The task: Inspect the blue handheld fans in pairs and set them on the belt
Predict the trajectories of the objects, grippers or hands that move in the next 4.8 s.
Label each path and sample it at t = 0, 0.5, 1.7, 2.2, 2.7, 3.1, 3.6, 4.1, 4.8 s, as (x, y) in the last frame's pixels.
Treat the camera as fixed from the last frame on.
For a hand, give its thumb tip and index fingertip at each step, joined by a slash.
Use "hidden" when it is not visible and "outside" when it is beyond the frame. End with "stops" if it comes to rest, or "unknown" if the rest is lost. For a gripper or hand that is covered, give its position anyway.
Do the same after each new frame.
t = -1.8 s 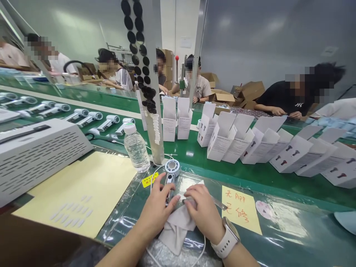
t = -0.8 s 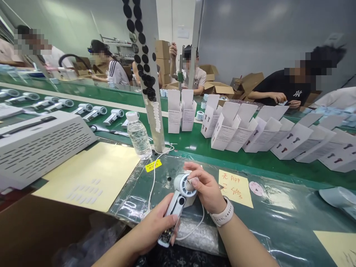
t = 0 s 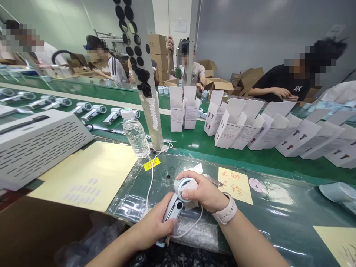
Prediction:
light blue handheld fan: (177, 205) (170, 197) (173, 179) (175, 185) (177, 191) (180, 197) (164, 190) (167, 175) (163, 179)
light blue handheld fan: hidden hidden (136, 111) (142, 133) (152, 164) (162, 199) (146, 198) (145, 183) (142, 192)
white charging cable: (184, 234) (183, 234) (148, 180) (148, 180) (148, 180) (163, 200) (186, 229) (166, 263) outside
left hand: (181, 221)/(183, 205) (169, 210)/(176, 206) unknown
right hand: (179, 196)/(177, 181) (195, 165)/(185, 157) (172, 187)/(165, 181) unknown

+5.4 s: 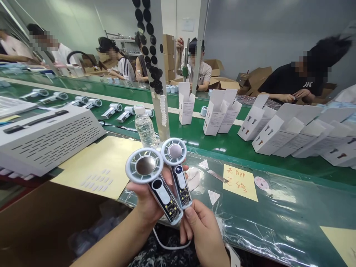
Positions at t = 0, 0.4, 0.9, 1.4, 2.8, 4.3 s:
light blue handheld fan: (178, 172) (182, 170) (217, 185) (212, 185) (214, 192) (213, 198)
light blue handheld fan: (154, 184) (164, 184) (175, 176) (184, 181) (181, 184) (187, 187)
white charging cable: (170, 248) (191, 226) stops
left hand: (130, 186)/(170, 185) (163, 185)/(179, 166) (185, 192)/(188, 171) (188, 199)/(192, 186) (189, 193)/(192, 188) (199, 198)/(193, 187)
right hand: (186, 203)/(183, 223) (202, 192)/(203, 173) (212, 198)/(208, 184) (208, 197)/(204, 183) (213, 194)/(206, 192) (222, 188)/(212, 189)

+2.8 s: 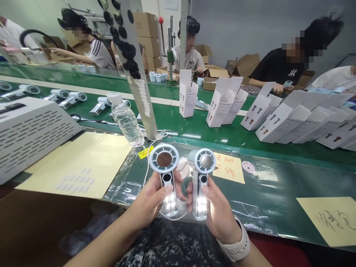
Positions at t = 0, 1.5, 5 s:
light blue handheld fan: (202, 182) (202, 187) (327, 182)
light blue handheld fan: (167, 178) (175, 180) hidden
left hand: (175, 186)/(179, 180) (186, 190)/(181, 178) unknown
right hand: (201, 184)/(194, 183) (210, 177)/(200, 179) outside/(342, 170)

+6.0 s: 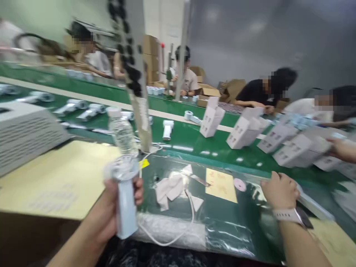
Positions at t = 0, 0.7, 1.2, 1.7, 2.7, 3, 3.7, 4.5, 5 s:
light blue handheld fan: (309, 202) hidden hidden (263, 190) hidden hidden hidden hidden hidden
light blue handheld fan: hidden (60, 240) (61, 227) (123, 196) (66, 230) (75, 220) (148, 209) (149, 208) (150, 214)
clear plastic water bottle: (122, 133) (122, 136) (119, 182) (122, 163) (125, 142) stops
white wiping cloth: (169, 190) (169, 190) (169, 190) (169, 190) (169, 190) (169, 190) (165, 202) (156, 237) (156, 245)
right hand: (257, 176)/(259, 170) (118, 148)/(135, 132) (125, 176)/(140, 156) unknown

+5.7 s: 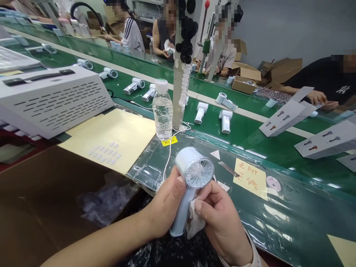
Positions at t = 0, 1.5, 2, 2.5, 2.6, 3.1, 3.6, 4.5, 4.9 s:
light blue handheld fan: (188, 187) (187, 187) (177, 184) (174, 183) (176, 185) (165, 169) (156, 167) (184, 167) (187, 174)
white wiping cloth: (195, 218) (192, 217) (190, 206) (185, 162) (185, 162) (185, 162) (185, 162) (198, 212) (193, 227)
left hand: (182, 173)/(198, 174) (183, 175)/(194, 179) (172, 160)/(188, 187) (157, 161)/(189, 177) (166, 158)/(193, 175) (156, 149)/(179, 159) (146, 147)/(168, 158) (165, 161)/(189, 159) (174, 180)/(192, 170)
right hand: (194, 201)/(202, 203) (192, 202)/(199, 200) (191, 193)/(200, 193) (211, 174)/(209, 166) (211, 181)/(207, 176) (209, 164)/(202, 163) (194, 148)/(190, 151) (191, 193)/(194, 186) (193, 196)/(174, 196)

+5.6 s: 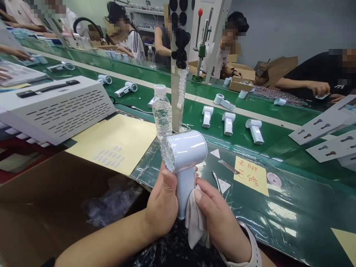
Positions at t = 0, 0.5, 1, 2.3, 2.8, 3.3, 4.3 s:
light blue handheld fan: hidden hidden hidden (273, 163) (267, 167) (259, 158) outside
white wiping cloth: (196, 219) (189, 213) (188, 214) hidden (192, 155) stops
left hand: (171, 170)/(188, 157) (157, 164)/(183, 165) (157, 160)/(182, 163) (212, 151)/(210, 147) (227, 185)/(227, 167) (213, 175)/(217, 172) (208, 160)/(208, 166)
right hand: (193, 189)/(177, 184) (181, 183)/(166, 177) (181, 189)/(165, 179) (217, 184)/(216, 166) (232, 172)/(242, 161) (224, 176)/(241, 157) (250, 135)/(254, 133)

